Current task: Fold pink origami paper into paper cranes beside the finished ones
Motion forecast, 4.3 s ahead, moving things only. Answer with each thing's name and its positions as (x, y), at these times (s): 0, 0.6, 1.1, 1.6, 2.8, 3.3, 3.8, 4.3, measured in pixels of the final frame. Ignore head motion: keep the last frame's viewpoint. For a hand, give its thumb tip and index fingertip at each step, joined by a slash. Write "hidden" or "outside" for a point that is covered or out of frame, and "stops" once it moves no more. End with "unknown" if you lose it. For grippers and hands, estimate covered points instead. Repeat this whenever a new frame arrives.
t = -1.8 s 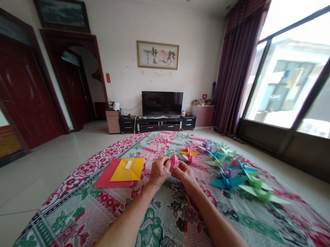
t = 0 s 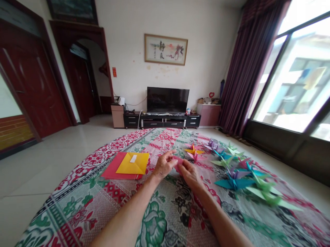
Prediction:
left hand: (176, 161)/(177, 152) (179, 166)/(180, 168) (179, 168)/(181, 169) (179, 166)/(179, 168) (177, 167)/(181, 164) (176, 164)/(180, 163) (177, 165)/(178, 156) (177, 164)/(178, 155)
right hand: (178, 164)/(175, 163) (181, 161)/(183, 156) (182, 161)/(180, 161) (180, 162)/(177, 160) (182, 161)/(177, 163) (177, 165)/(177, 162) (182, 161)/(182, 158) (184, 161)/(182, 158)

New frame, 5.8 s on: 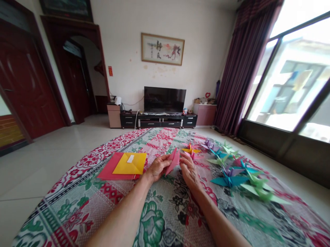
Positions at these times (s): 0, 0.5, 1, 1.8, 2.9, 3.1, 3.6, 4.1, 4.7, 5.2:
partly folded pink origami paper: (173, 162) (176, 163) (177, 161) (175, 168) (174, 172) stops
left hand: (174, 162)/(176, 156) (175, 161)/(176, 159) (175, 161)/(176, 160) (172, 165)/(175, 162) (170, 170)/(175, 172) (169, 170)/(174, 173) (170, 173)/(175, 175) (172, 173)/(175, 175) (173, 172)/(175, 173) (174, 169)/(172, 174)
right hand: (181, 162)/(176, 161) (178, 163)/(177, 161) (179, 161)/(176, 160) (181, 163)/(180, 159) (182, 174)/(176, 174) (182, 174)/(176, 174) (180, 174)/(176, 173) (180, 174)/(176, 174) (179, 173)/(176, 173) (179, 172)/(178, 175)

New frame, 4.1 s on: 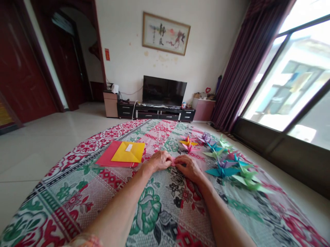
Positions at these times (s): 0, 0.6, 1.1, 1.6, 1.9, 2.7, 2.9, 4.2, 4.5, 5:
left hand: (170, 163)/(173, 164) (170, 162)/(173, 163) (171, 159)/(169, 163) (169, 159)/(164, 163) (174, 158)/(165, 164) (172, 160)/(166, 165) (171, 161)/(166, 165) (171, 161)/(169, 163) stops

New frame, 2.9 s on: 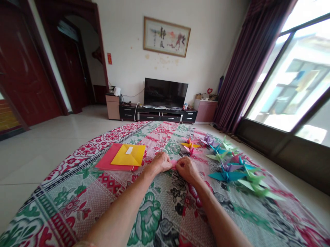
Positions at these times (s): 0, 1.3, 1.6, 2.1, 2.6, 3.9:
left hand: (172, 165)/(167, 169) (172, 165)/(170, 167) (175, 166)/(169, 167) (173, 165)/(170, 167) (171, 165)/(171, 164) (168, 158)/(170, 159)

